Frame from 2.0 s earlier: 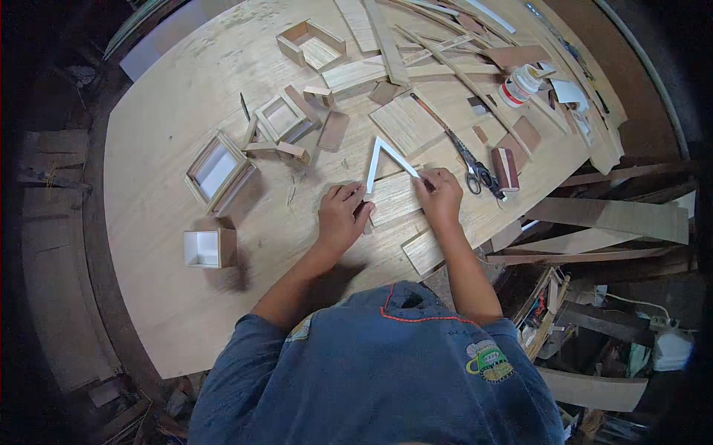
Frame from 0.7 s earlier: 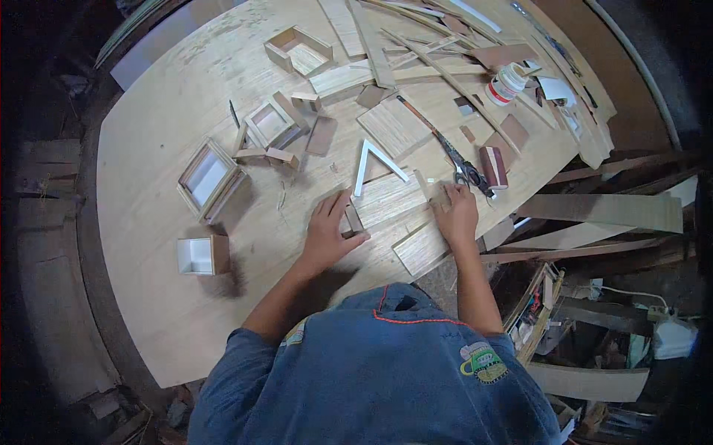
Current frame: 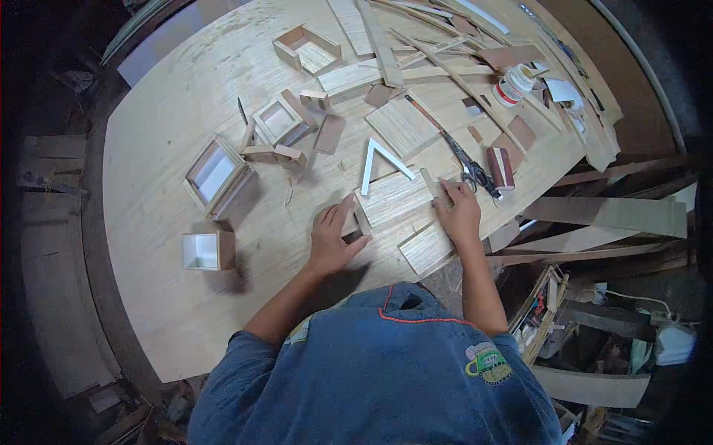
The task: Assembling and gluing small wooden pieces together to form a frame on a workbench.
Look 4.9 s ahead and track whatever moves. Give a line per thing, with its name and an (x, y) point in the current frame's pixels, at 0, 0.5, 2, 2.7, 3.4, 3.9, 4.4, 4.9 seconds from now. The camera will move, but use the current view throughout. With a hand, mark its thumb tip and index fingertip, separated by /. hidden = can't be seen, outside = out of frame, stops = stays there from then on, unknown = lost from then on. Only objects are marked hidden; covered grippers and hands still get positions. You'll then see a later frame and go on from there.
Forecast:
small wooden block: (441, 195) (438, 195) (433, 188) (420, 194) stops
right hand: (437, 203)/(444, 181) (437, 203)/(443, 181) (436, 201)/(441, 182) (427, 209)/(429, 190) (434, 208)/(430, 191) (433, 208)/(429, 190) (450, 208)/(442, 187) (466, 202)/(465, 193)

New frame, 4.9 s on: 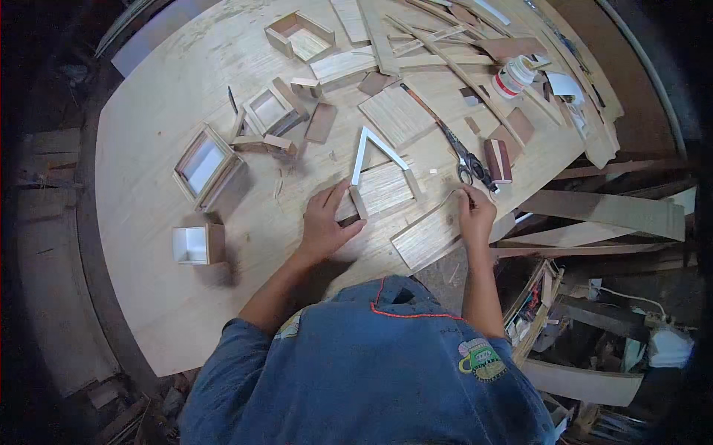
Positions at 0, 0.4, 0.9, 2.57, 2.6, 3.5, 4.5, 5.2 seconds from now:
right hand: (462, 194)/(461, 185) (433, 193)/(434, 185) (432, 195)/(432, 185) (437, 196)/(436, 185) (436, 196)/(436, 185) (461, 181)/(459, 177) (438, 188)/(438, 179) (432, 197)/(435, 185)

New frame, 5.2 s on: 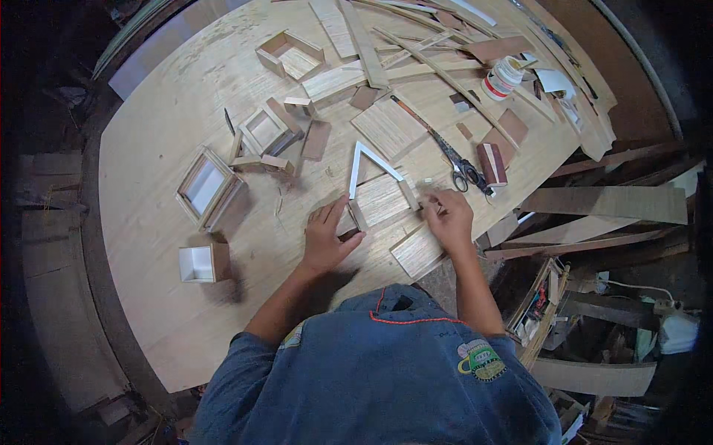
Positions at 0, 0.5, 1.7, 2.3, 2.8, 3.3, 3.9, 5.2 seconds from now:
right hand: (428, 206)/(431, 194) (419, 212)/(419, 193) (427, 206)/(431, 204) (412, 204)/(419, 196) (408, 195)/(419, 187) (406, 197)/(417, 187) (419, 192)/(421, 180) (389, 192)/(389, 172)

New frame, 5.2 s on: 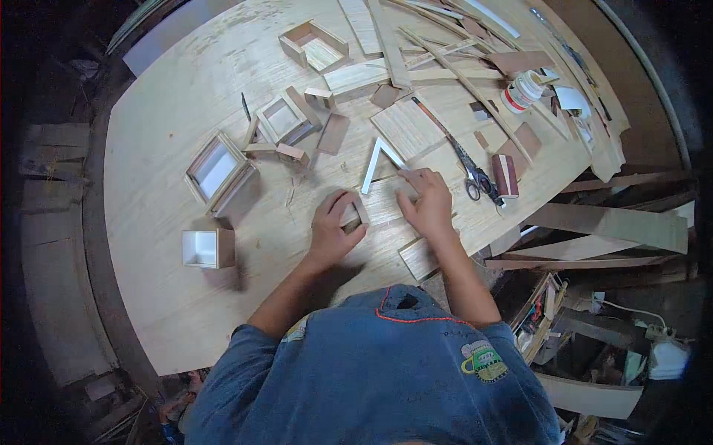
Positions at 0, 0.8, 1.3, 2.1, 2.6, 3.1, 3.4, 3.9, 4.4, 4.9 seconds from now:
right hand: (403, 193)/(405, 173) (437, 201)/(439, 185) (429, 200)/(436, 187) (425, 203)/(435, 192) (424, 206)/(432, 197) (423, 210)/(430, 198) (422, 210)/(429, 198) (422, 208)/(429, 198) (444, 210)/(440, 195) (432, 218)/(429, 199)

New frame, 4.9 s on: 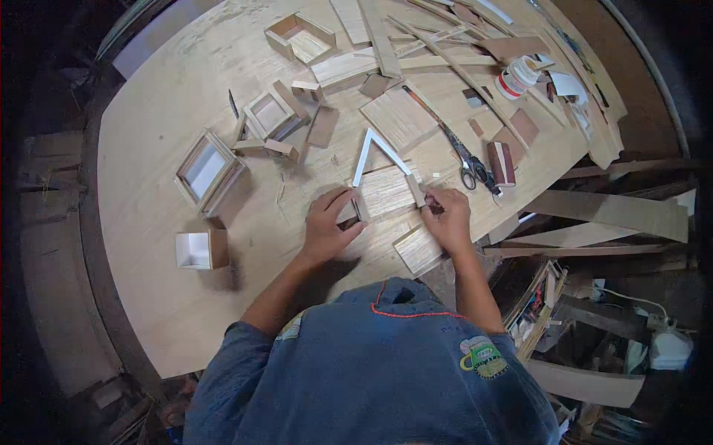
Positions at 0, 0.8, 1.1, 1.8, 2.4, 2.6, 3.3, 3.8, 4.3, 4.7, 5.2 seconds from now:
right hand: (427, 209)/(423, 189) (423, 210)/(421, 186) (423, 211)/(422, 186) (419, 215)/(422, 186) (430, 204)/(433, 188) (445, 194)/(445, 186) (474, 185)/(474, 181) (515, 139)/(519, 134) (535, 63)/(537, 66) (535, 58)/(536, 60) (540, 55)/(542, 55)

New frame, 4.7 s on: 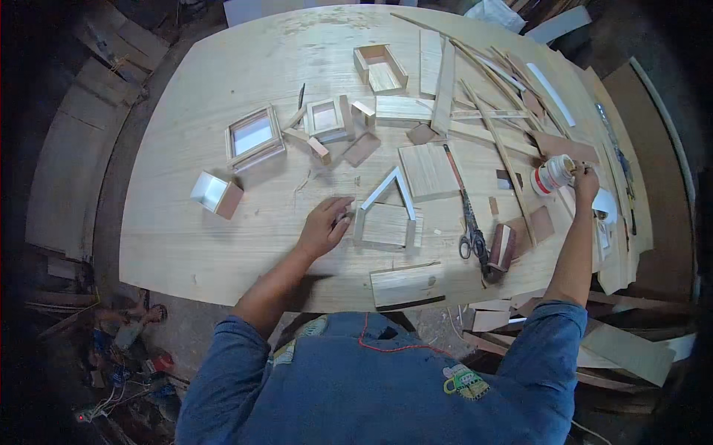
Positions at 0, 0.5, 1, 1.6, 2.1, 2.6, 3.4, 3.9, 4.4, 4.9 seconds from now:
small wooden block: (360, 226) (360, 226) (360, 226) (360, 226) (355, 219) (406, 233) (434, 267) (432, 253) stops
glue brush: (577, 168) (576, 170) (573, 169) (576, 174) (603, 203) (516, 277) (499, 276) (491, 258) (487, 258) (504, 252)
left hand: (345, 222)/(351, 200) (347, 218)/(350, 196) (346, 215)/(348, 195) (354, 220)/(352, 195) (354, 222)/(348, 197) (393, 226)/(406, 213) (421, 256)/(442, 248) (422, 245)/(438, 238) (420, 247)/(437, 241) (418, 253)/(436, 246)
right hand: (579, 163)/(580, 166) (583, 160)/(586, 162) (577, 162)/(580, 162) (584, 163)/(585, 169) (626, 222)/(619, 217) (561, 283)/(551, 277) (543, 286)/(535, 281) (532, 274)/(523, 269) (531, 275)/(522, 271) (544, 279)/(535, 276)

